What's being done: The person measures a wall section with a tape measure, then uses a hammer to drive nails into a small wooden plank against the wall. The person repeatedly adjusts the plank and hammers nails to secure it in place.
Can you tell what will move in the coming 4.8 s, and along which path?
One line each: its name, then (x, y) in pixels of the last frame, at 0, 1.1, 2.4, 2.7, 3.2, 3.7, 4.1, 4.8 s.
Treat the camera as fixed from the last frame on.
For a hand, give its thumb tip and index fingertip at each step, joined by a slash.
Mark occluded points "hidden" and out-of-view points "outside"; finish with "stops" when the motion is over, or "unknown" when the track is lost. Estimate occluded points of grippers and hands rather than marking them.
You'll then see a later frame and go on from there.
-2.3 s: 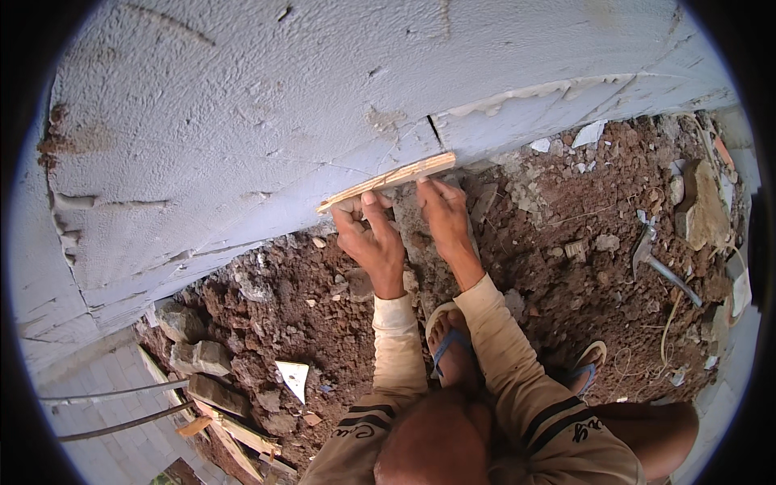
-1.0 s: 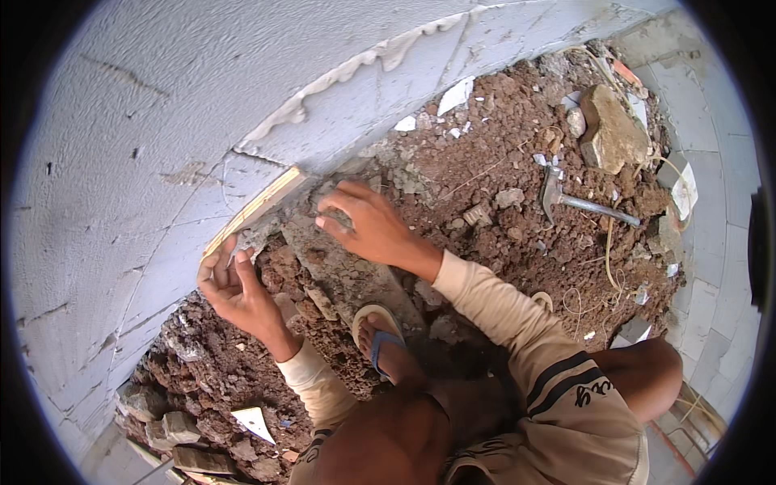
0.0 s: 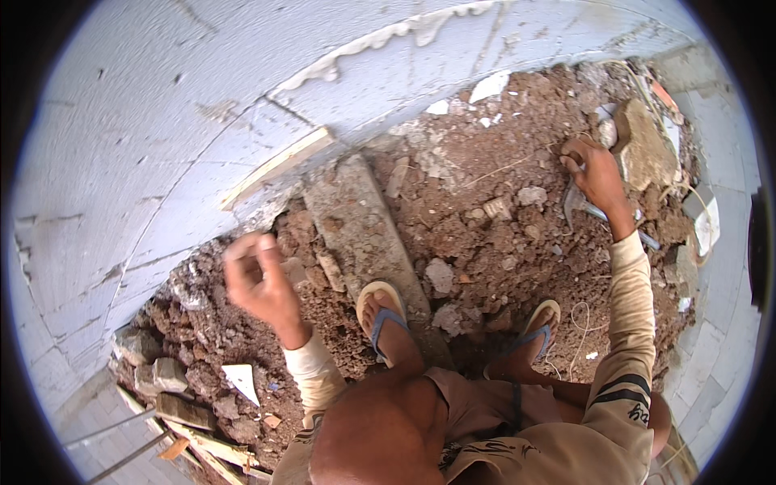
claw hammer with metal handle: (597, 212) (590, 197) (459, 252) (426, 246) (400, 270) (375, 221) (409, 286) (369, 180)
left hand: (263, 237)/(262, 237) (352, 234)/(357, 237) (317, 154)/(334, 157) (317, 153)/(334, 155) (316, 150)/(330, 154) (319, 149)/(334, 148) (317, 147)/(334, 146) (311, 148)/(331, 144)
right hand: (567, 159)/(569, 152) (598, 222)/(589, 193) (483, 260)/(485, 238) (454, 254)/(471, 218) (431, 260)/(459, 206) (417, 238)/(456, 187) (433, 269)/(459, 206) (413, 216)/(451, 161)

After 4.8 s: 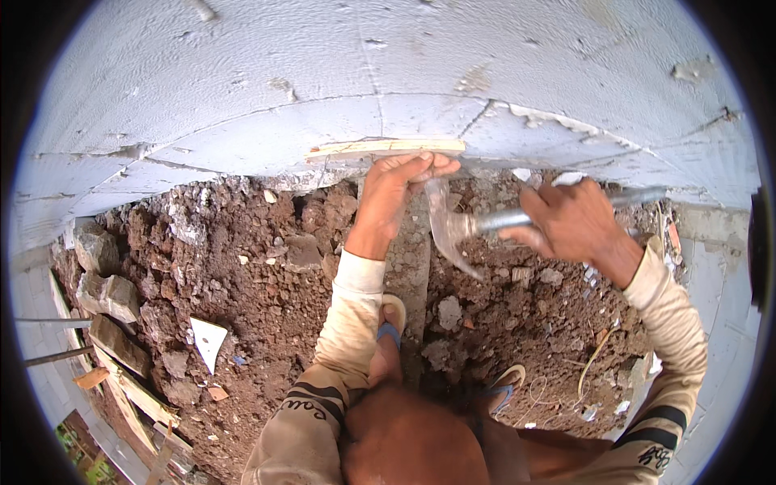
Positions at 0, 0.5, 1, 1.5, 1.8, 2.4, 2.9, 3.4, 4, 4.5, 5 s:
claw hammer with metal handle: (509, 219) (489, 309) (509, 197) (486, 320) (488, 313) (483, 320) (478, 231) (487, 276) (497, 195) (471, 299) (453, 240)
left hand: (428, 149)/(444, 156) (375, 155)/(377, 163) (371, 142)/(375, 153) (370, 144)/(375, 158) (373, 145)/(376, 158) (373, 140)/(378, 151) (371, 134)/(376, 143) (373, 142)/(376, 152) (368, 144)/(375, 155) (323, 154)/(335, 163) (324, 151)/(338, 160)
right hand: (502, 260)/(541, 230) (491, 311)/(521, 275) (495, 253)/(531, 234) (486, 315)/(520, 276) (488, 296)/(520, 258) (482, 289)/(517, 251) (464, 269)/(505, 241) (483, 274)/(520, 236) (492, 218)/(523, 196) (471, 310)/(496, 290) (445, 265)/(481, 236)

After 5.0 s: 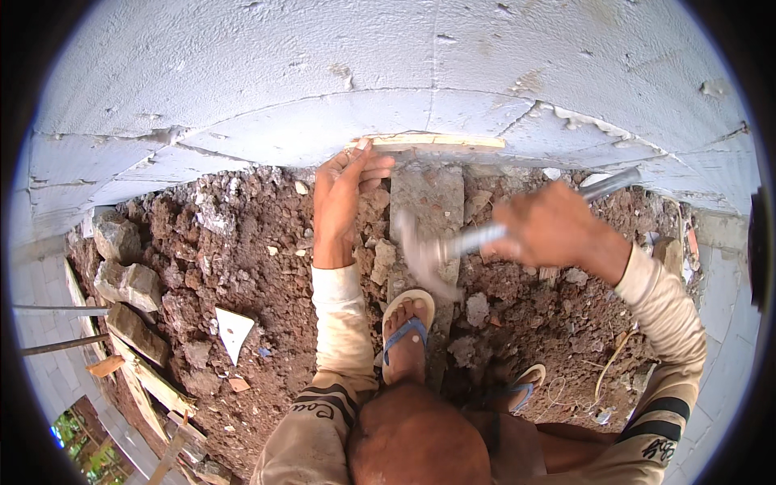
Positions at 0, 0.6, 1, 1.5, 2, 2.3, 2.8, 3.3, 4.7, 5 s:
claw hammer with metal handle: (487, 236) (488, 220) (486, 228) (555, 252) (562, 255) stops
left hand: (367, 141)/(379, 151) (369, 142)/(382, 151) (372, 146)/(376, 155) (394, 163)/(384, 138) (406, 177)/(414, 163) (408, 201)/(381, 162) (404, 234)/(401, 218) (442, 258)/(442, 243) (416, 275)/(420, 248) (383, 219)/(375, 193)
right hand: (486, 261)/(520, 233) (482, 253)/(520, 222) (487, 246)/(518, 226) (492, 231)/(497, 210) (449, 189)/(437, 175) (484, 207)/(478, 183) outside outside outside outside

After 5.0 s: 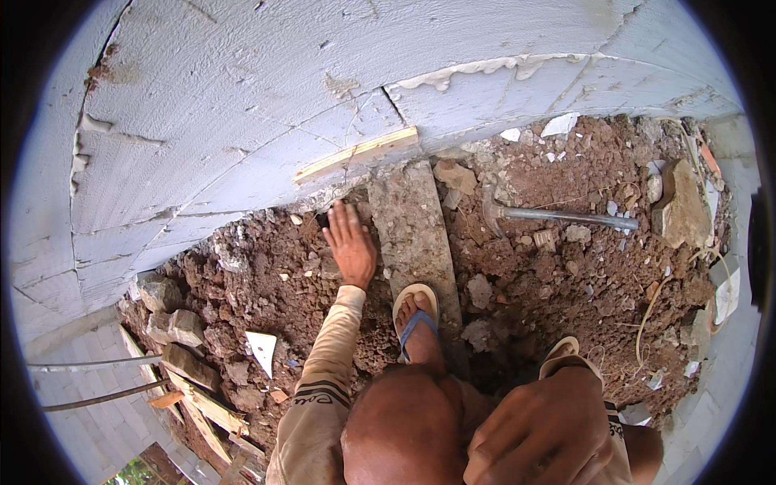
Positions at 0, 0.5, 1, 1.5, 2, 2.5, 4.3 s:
left hand: (376, 228)/(363, 207) (479, 251)/(465, 212) (474, 250)/(463, 214) (469, 277)/(451, 245) (444, 208)/(408, 184) (445, 218)/(427, 193) (327, 154)/(320, 150)
right hand: outside outside outside outside outside outside (431, 170)/(425, 160)

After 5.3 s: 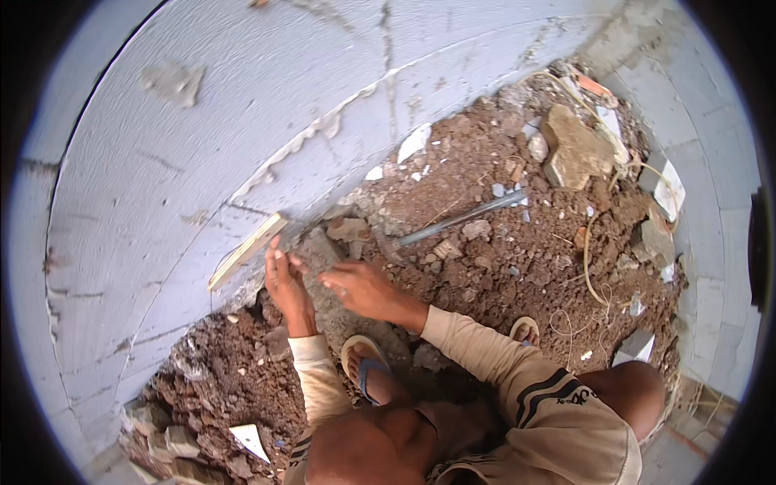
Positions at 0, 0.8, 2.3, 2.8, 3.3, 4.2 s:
left hand: (276, 252)/(277, 238) (324, 299)/(329, 290) (582, 454)/(576, 456) outside outside outside
right hand: (332, 287)/(323, 279) (374, 226)/(372, 217) unknown

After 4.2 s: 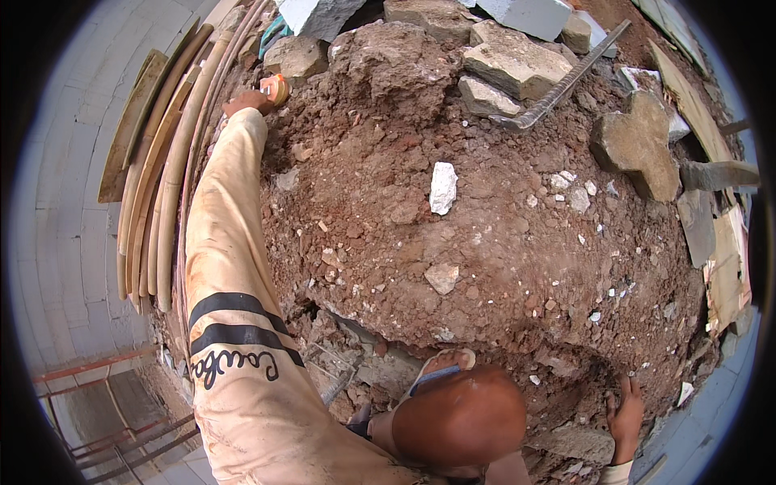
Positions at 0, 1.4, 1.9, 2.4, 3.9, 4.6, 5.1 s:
orange tape measure with yellow blade: (274, 89) outside outside (658, 467) (688, 401) (657, 407) (641, 423)
left hand: (268, 106)/(253, 103) outside outside (655, 433)/(656, 428) (678, 422)/(680, 413) (659, 447)/(665, 434) (649, 459)/(654, 449)
right hand: (613, 398)/(623, 377) outside outside outside outside stops

